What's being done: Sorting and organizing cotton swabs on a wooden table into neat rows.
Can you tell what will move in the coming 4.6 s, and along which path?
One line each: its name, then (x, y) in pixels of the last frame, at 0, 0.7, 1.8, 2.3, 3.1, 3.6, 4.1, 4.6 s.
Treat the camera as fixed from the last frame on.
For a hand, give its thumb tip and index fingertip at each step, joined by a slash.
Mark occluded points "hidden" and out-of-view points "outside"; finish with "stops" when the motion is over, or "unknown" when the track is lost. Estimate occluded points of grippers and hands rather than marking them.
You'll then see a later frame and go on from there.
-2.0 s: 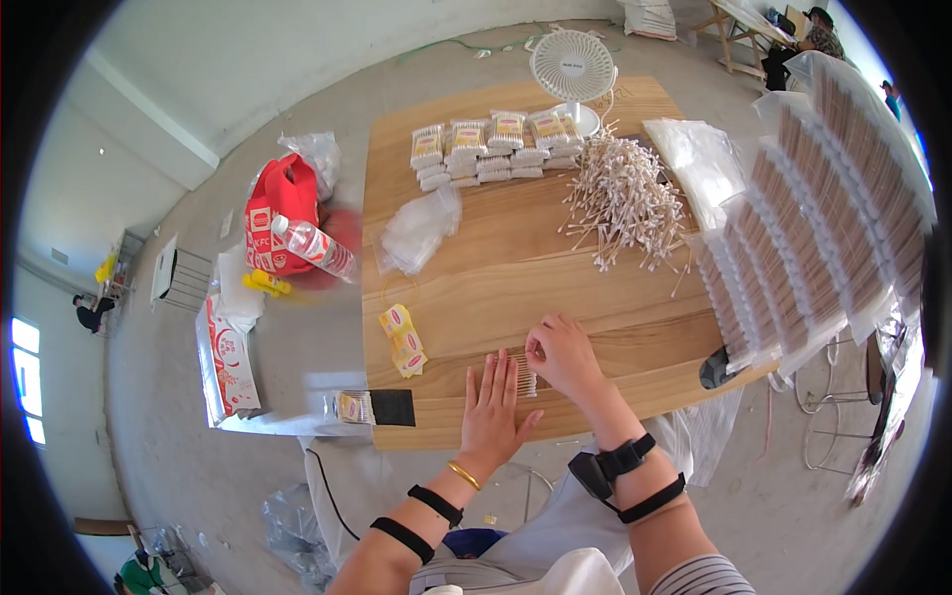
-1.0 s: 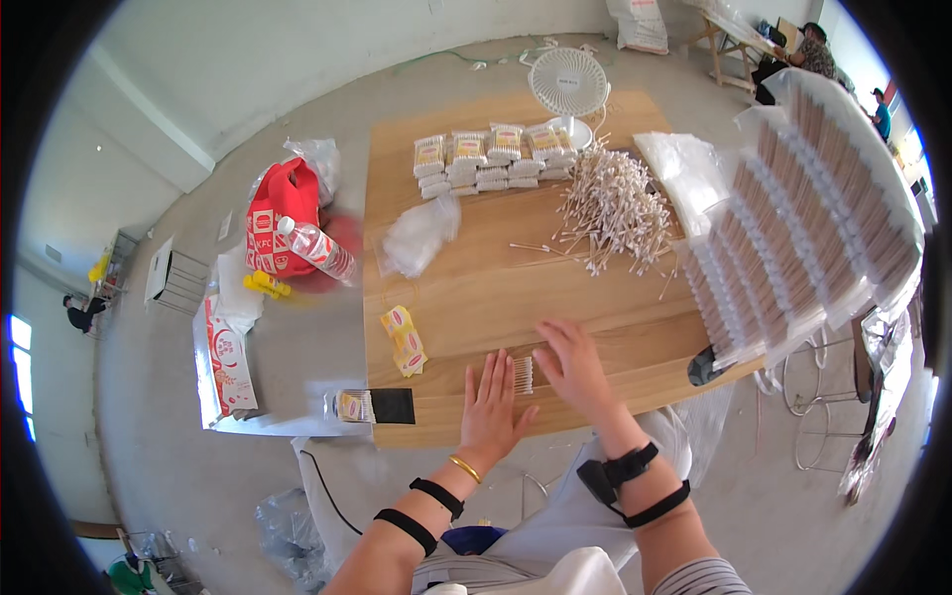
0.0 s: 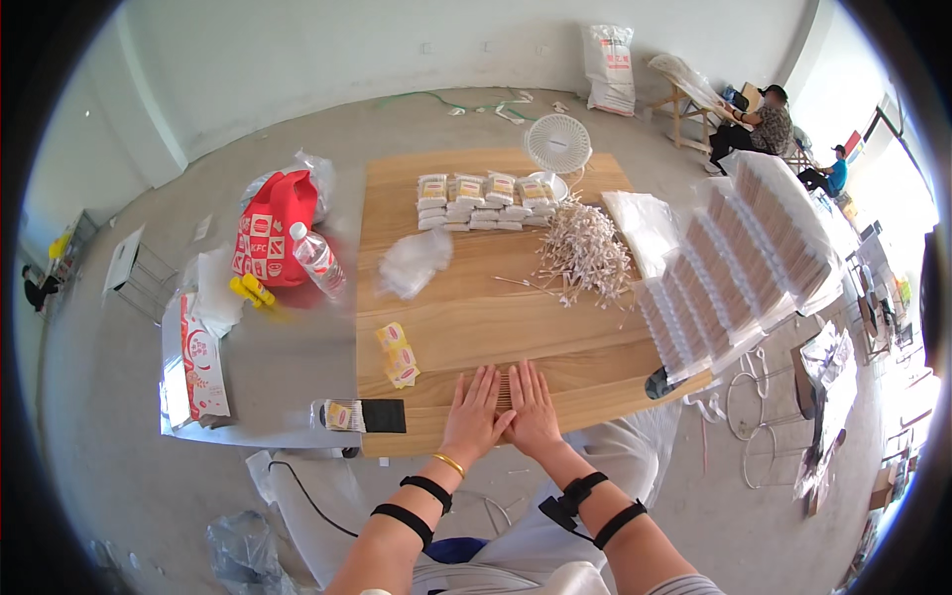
neat row of cotton swabs: (504, 391) (423, 408) (379, 413) (368, 411) hidden hidden hidden hidden
left hand: (516, 413)/(494, 372) (334, 404)/(300, 382) (340, 381)/(351, 401) (338, 383)/(343, 401) (362, 464)/(334, 426) (364, 459)/(357, 458) (357, 457)/(355, 467) (362, 467)/(361, 471)
right hand: (496, 409)/(514, 368) (426, 426)/(434, 386) (366, 437)/(388, 390) (361, 441)/(379, 394) (409, 454)/(398, 415) (418, 448)/(402, 408) stops

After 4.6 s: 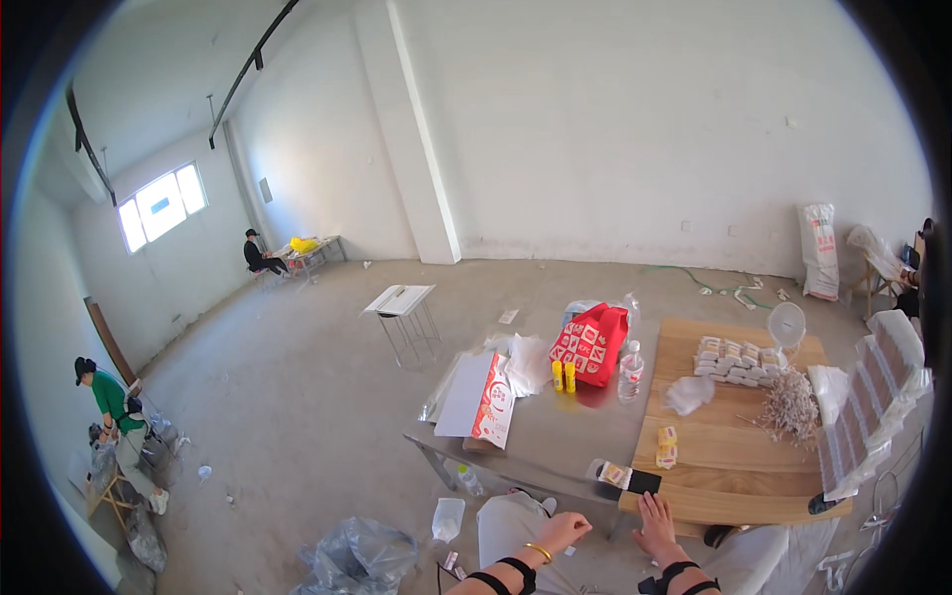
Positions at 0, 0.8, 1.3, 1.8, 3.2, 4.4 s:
left hand: (591, 524)/(584, 529) (593, 533)/(586, 531) (594, 536)/(588, 534) (621, 551)/(614, 547) (623, 584)/(629, 571) (669, 511)/(663, 509)

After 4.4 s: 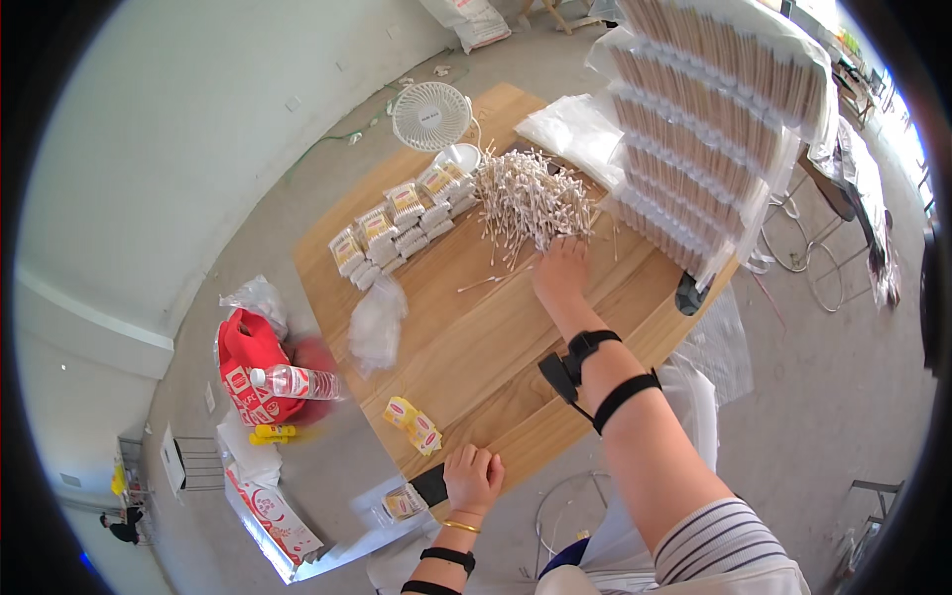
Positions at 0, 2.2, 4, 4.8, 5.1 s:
loose handful of cotton swabs: (562, 245) (523, 366) (516, 365) (510, 371) (504, 371)
left hand: (498, 458)/(489, 463) (528, 388)/(505, 351) (527, 389)/(487, 356) (474, 401)/(459, 376) (477, 388)/(462, 365)
right hand: (537, 255)/(556, 245) (480, 290)/(479, 280) (523, 330)/(517, 329) (546, 376)/(549, 363) (532, 371)/(533, 358)

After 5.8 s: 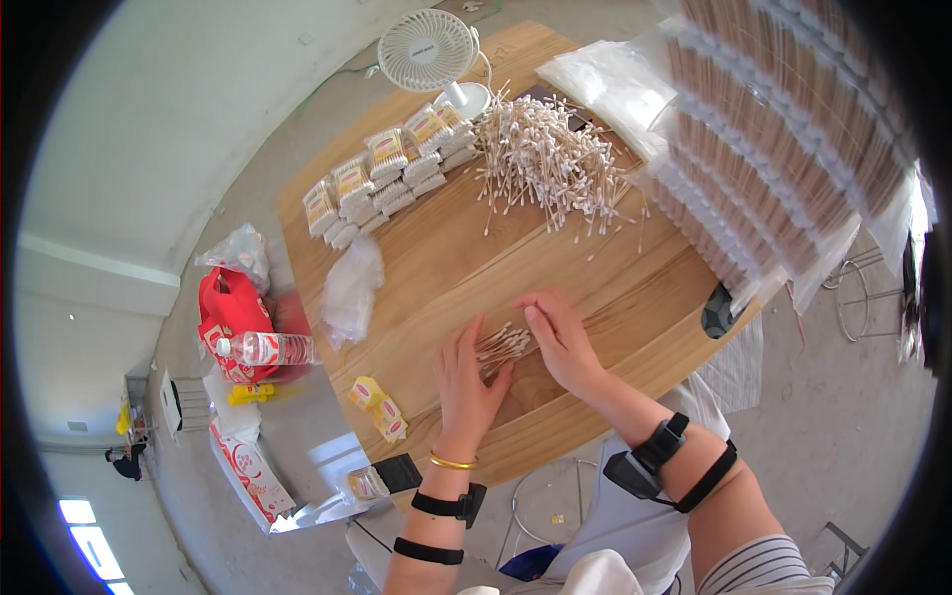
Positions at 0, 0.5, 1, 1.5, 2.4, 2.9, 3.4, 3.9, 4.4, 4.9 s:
loose handful of cotton swabs: (503, 347) (488, 355) (489, 359) (485, 347) (474, 334) (469, 343) (470, 338) (472, 338) (471, 332) (463, 324)
left hand: (501, 368)/(472, 318) (513, 369)/(466, 331) (533, 382)/(475, 338) (524, 355)/(468, 312) (518, 368)/(460, 321) (492, 376)/(443, 330) (523, 387)/(474, 351) (528, 375)/(474, 336) (518, 364)/(468, 322) (534, 367)/(480, 326)
right hand: (527, 312)/(518, 307) (534, 300)/(520, 285) (528, 300)/(513, 287) stops

